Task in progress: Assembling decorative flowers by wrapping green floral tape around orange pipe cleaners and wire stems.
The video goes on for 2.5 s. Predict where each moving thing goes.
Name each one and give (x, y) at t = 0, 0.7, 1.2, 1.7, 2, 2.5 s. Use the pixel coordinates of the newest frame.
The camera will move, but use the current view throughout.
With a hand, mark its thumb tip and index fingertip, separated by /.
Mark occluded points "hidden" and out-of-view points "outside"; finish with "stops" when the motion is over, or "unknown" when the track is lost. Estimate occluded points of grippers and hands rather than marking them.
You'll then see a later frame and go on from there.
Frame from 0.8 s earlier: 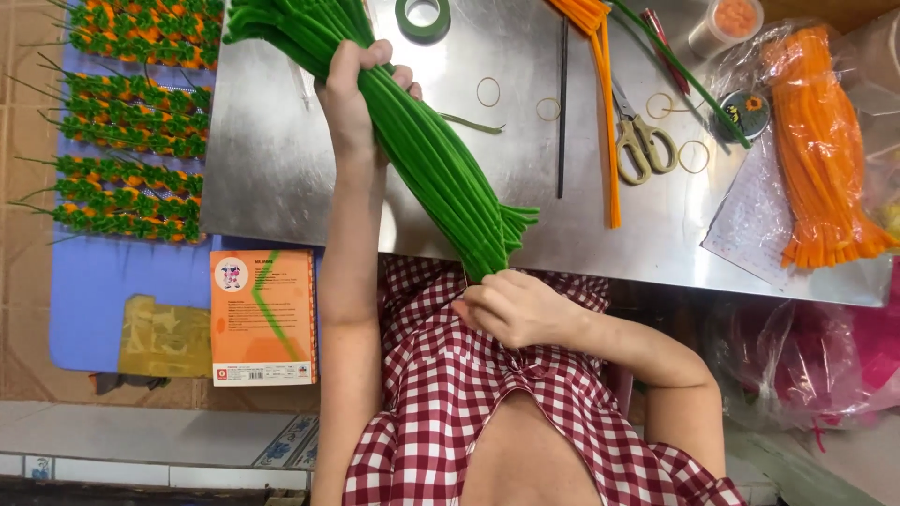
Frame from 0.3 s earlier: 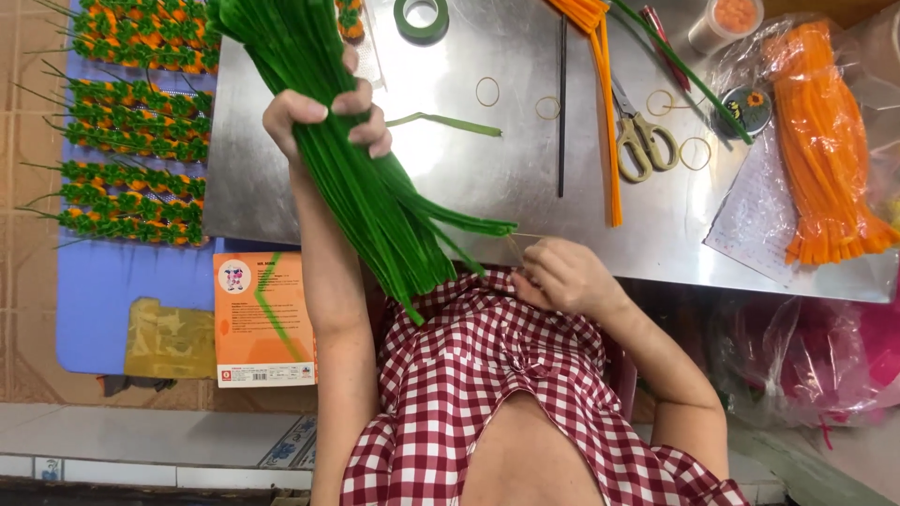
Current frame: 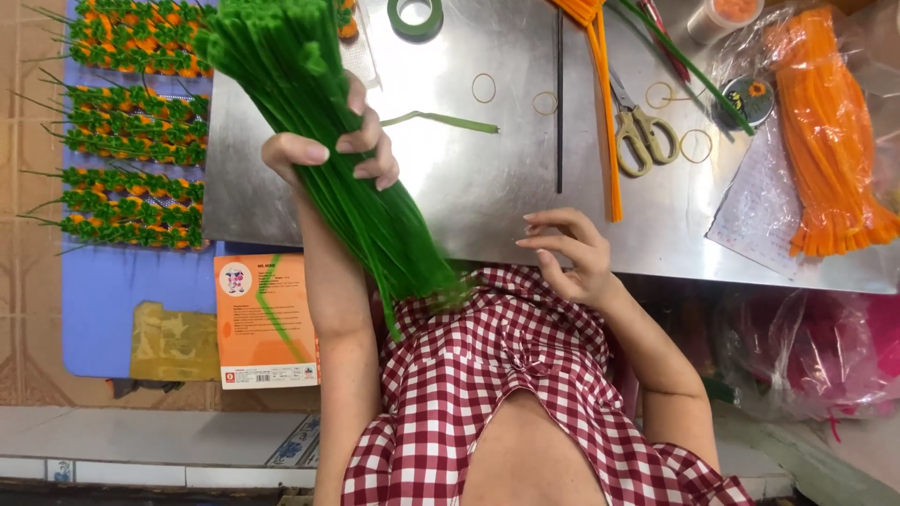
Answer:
bundle of green pipe cleaners: (335, 152) (376, 141) (352, 133) (497, 102) (649, 114) (686, 125)
thin tan rubber band: (515, 244) (503, 246) hidden hidden hidden (627, 184)
left hand: (324, 153)/(355, 114) (364, 120)/(388, 67) (346, 115)/(367, 57) (488, 104)/(532, 40) (680, 63)/(698, 52) (715, 123)/(745, 100)
right hand: (541, 247)/(522, 242) (510, 254)/(514, 220) (546, 268)/(545, 254) (637, 215)/(654, 171) (627, 240)/(683, 155) (770, 196)/(763, 143)

